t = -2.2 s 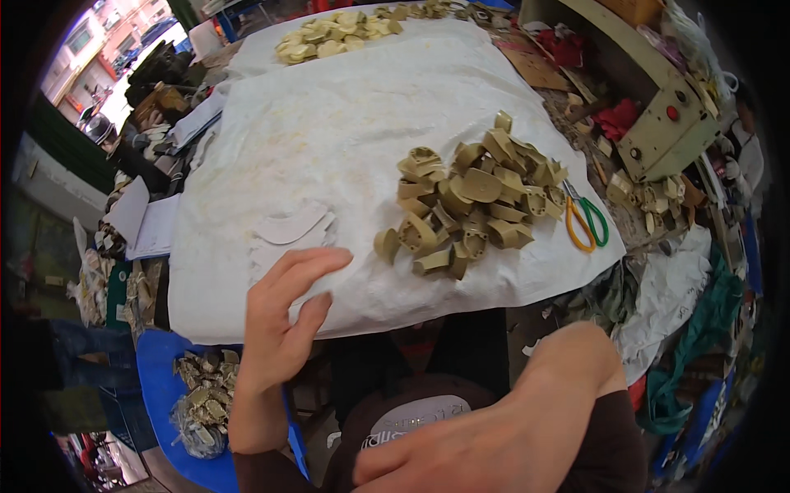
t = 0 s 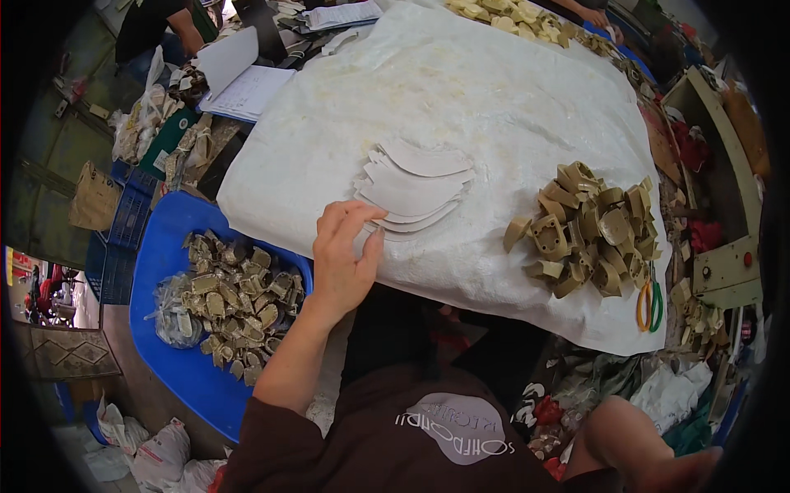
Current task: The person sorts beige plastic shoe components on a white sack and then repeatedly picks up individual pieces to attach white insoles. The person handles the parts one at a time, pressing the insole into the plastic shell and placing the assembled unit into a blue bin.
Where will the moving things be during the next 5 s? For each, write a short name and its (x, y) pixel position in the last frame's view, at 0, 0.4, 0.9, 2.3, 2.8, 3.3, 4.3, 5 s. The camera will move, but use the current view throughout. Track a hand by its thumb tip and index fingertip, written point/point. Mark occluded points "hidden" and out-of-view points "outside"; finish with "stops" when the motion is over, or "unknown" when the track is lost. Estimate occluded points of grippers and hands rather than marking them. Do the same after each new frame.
curved white-backed glitter strip: (423, 160) (423, 160) (423, 160) (438, 176) (466, 173) (469, 285) (529, 288) (503, 271)
beige plastic shoe heel: (568, 282) (568, 282) (568, 282) (568, 282) (568, 282) (568, 282) (564, 299) (567, 314)
left hand: (377, 236)/(382, 216) (361, 222)/(364, 213) (375, 191)/(375, 169) (408, 238)/(426, 206) (433, 247)/(450, 209) (468, 277)/(486, 268) (532, 285)/(551, 276) (508, 269)/(525, 264)

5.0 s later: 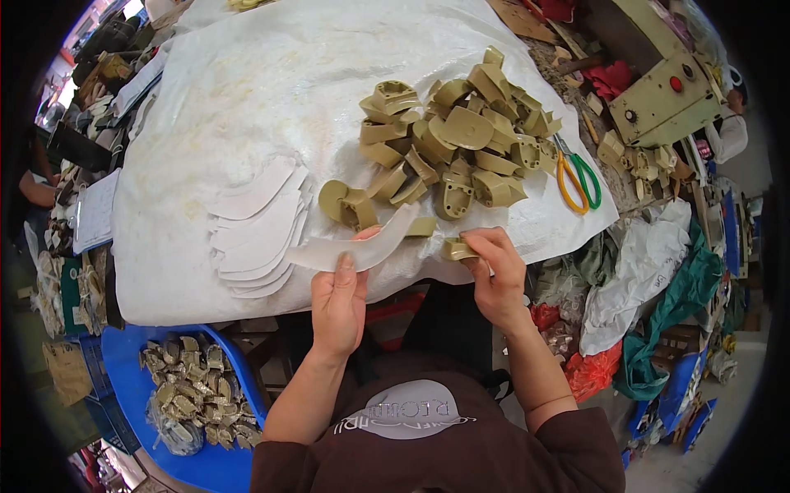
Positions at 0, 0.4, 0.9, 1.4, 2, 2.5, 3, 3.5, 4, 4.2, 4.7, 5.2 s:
curved white-backed glitter strip: (355, 251) (338, 257) (343, 286) (340, 290) (353, 292) (365, 313) (378, 308) (391, 302) (381, 299) (372, 301) (380, 306) (376, 308)
beige plastic shoe heel: (460, 249) (414, 279) (378, 311) (373, 301) (367, 288) (376, 311) (346, 305) (371, 328) (368, 312) (367, 321) (371, 320) (371, 313)
left hand: (344, 256)/(370, 232) (324, 263)/(354, 237) (339, 297)/(367, 263) (337, 304)/(353, 266) (348, 305)/(349, 280) (376, 309)/(363, 304) (351, 323)/(347, 321) (373, 346)/(369, 348) (377, 330)/(373, 337) (368, 332)/(362, 334) (370, 327)/(359, 322) (376, 316)/(364, 309)
right hand: (459, 261)/(464, 237) (416, 288)/(430, 262) (393, 298)/(396, 295) (387, 300)/(385, 289) (396, 303)/(374, 288) (392, 320)/(377, 305) (378, 334)/(374, 310) (421, 293)/(396, 288) (403, 311)/(378, 303) (407, 308)/(376, 291) (391, 306)/(370, 262) (380, 316)/(379, 299)

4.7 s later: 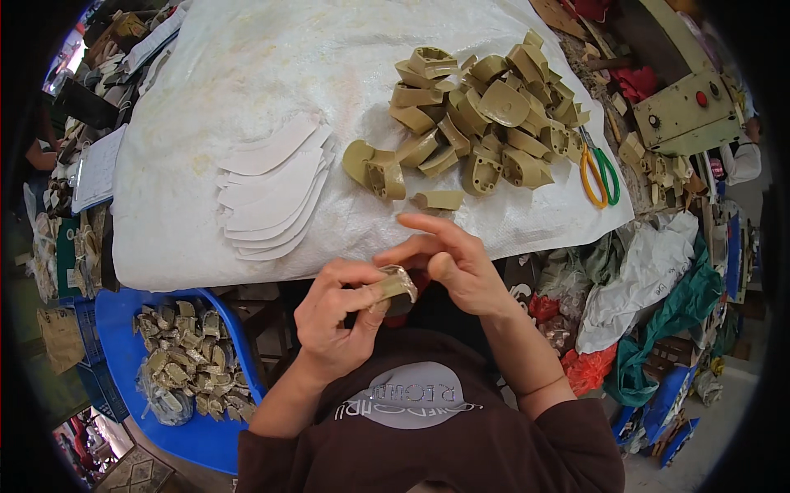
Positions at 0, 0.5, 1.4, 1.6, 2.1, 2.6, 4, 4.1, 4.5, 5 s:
curved white-backed glitter strip: (401, 276) (397, 278) (376, 322) (373, 265) (374, 286) (369, 255) (409, 288) (410, 285) (397, 272) (234, 284)
beige plastic shoe heel: (395, 290) (394, 282) (394, 299) (380, 287) (391, 307) (378, 281) (397, 284) (397, 280) (388, 276) (231, 294)
left hand: (389, 299)/(378, 292) (395, 287)/(383, 279) (382, 290)/(386, 229) (375, 288)/(369, 231) (369, 290)/(354, 228) (347, 276)/(343, 219) (408, 287)/(385, 265) (405, 281)/(382, 263) (400, 277)/(370, 262) (252, 296)/(209, 285)
right hand: (414, 278)/(393, 230) (401, 287)/(402, 269) (399, 321)/(399, 252) (387, 312)/(385, 255) (388, 290)/(362, 275) (395, 285)/(371, 240) (412, 253)/(391, 250) (412, 249)/(390, 243) (403, 269)/(388, 235) outside

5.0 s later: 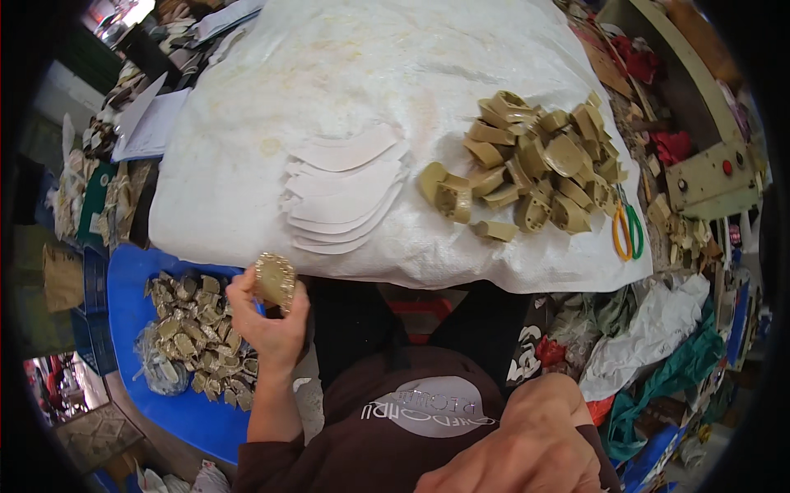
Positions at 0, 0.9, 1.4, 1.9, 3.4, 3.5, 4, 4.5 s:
curved white-backed glitter strip: (344, 152) (333, 157) (389, 261) (400, 256) (395, 268) (403, 270) (424, 269) (434, 290)
beige plastic shoe heel: (495, 230) (495, 230) (482, 244) (469, 255) (435, 280) (432, 280) (437, 271) (448, 291)
left hand: (293, 289)/(253, 270) (313, 222)/(310, 184) (382, 268)/(401, 239) (381, 255)/(409, 239) (391, 275)/(398, 252) (392, 278)/(402, 260) (419, 289)/(422, 261) (440, 293)/(429, 284)
right hand: outside (369, 208)/(362, 211) (441, 274)/(439, 261) (482, 275)/(477, 255) (446, 296)/(446, 277) (447, 298)/(441, 284) (446, 294)/(444, 284) (440, 311)/(442, 291)

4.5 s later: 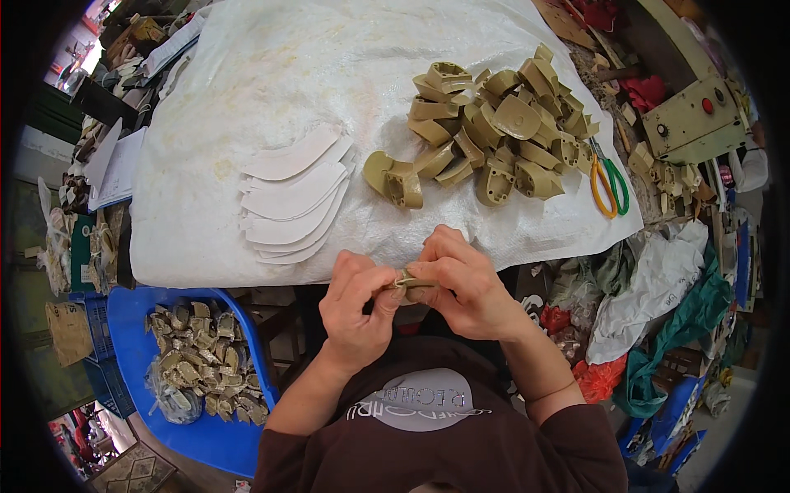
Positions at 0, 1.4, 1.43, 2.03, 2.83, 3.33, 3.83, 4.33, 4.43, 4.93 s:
curved white-backed glitter strip: (397, 283) (425, 274) (424, 273) (422, 285) (415, 289) (403, 289) (390, 276) (396, 289) (387, 270) (371, 272)
beige plastic shoe heel: (413, 282) (419, 287) (417, 285) (418, 300) (421, 291) (426, 290) (407, 301) (411, 308) (398, 291) (392, 283)
left hand: (408, 284)/(396, 276) (414, 308)/(417, 308) (411, 306)/(414, 306) (410, 309)/(408, 308) (424, 295)/(409, 287) (416, 327)/(410, 291) (389, 291)/(390, 242) (390, 292)/(376, 237) (378, 278)/(369, 231) (364, 285)/(362, 226)
right hand: (413, 302)/(409, 282) (447, 283)/(420, 272) (445, 282)/(418, 270) (419, 301)/(405, 257) (418, 288)/(423, 277) (427, 305)/(434, 229) (406, 314)/(400, 272) (403, 294)/(383, 276) (408, 295)/(385, 269) (411, 286)/(401, 242)

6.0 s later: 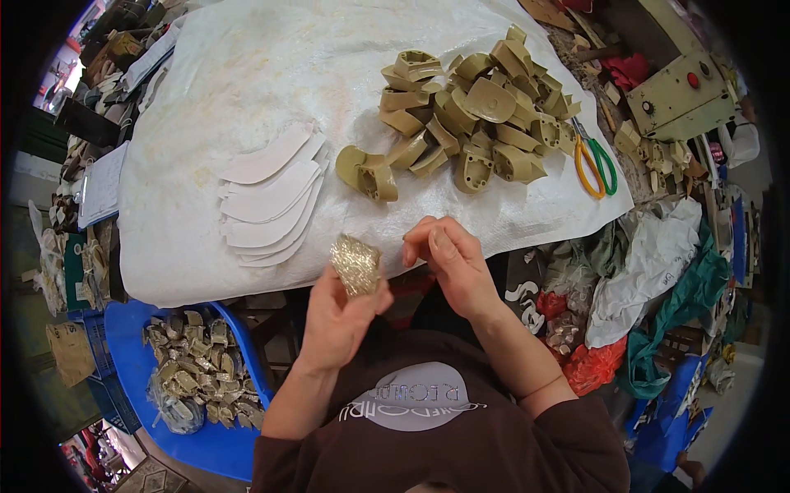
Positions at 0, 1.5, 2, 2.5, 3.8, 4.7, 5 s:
curved white-backed glitter strip: (355, 264) (398, 253) (185, 332) hidden hidden hidden hidden
beige plastic shoe heel: (357, 267) (390, 265) (186, 335) hidden hidden hidden hidden
curved white-backed glitter strip: (267, 161) (267, 161) (267, 161) (262, 165) (414, 64) (362, 170) (360, 172)
beige plastic shoe heel: (377, 180) (377, 180) (377, 180) (377, 180) (377, 180) (379, 201) (409, 213)
left hand: (366, 289)/(380, 247) (384, 278)/(367, 238) (199, 334)/(169, 326) (263, 255)/(249, 223) (231, 179)/(232, 136) (342, 184)/(364, 156) (340, 186)/(362, 161)
right hand: (422, 241)/(401, 245) (381, 278)/(383, 239) (318, 209)/(308, 189) (298, 158)/(290, 152) (442, 116)/(432, 98) (390, 217)/(405, 204) (414, 242)/(425, 215)

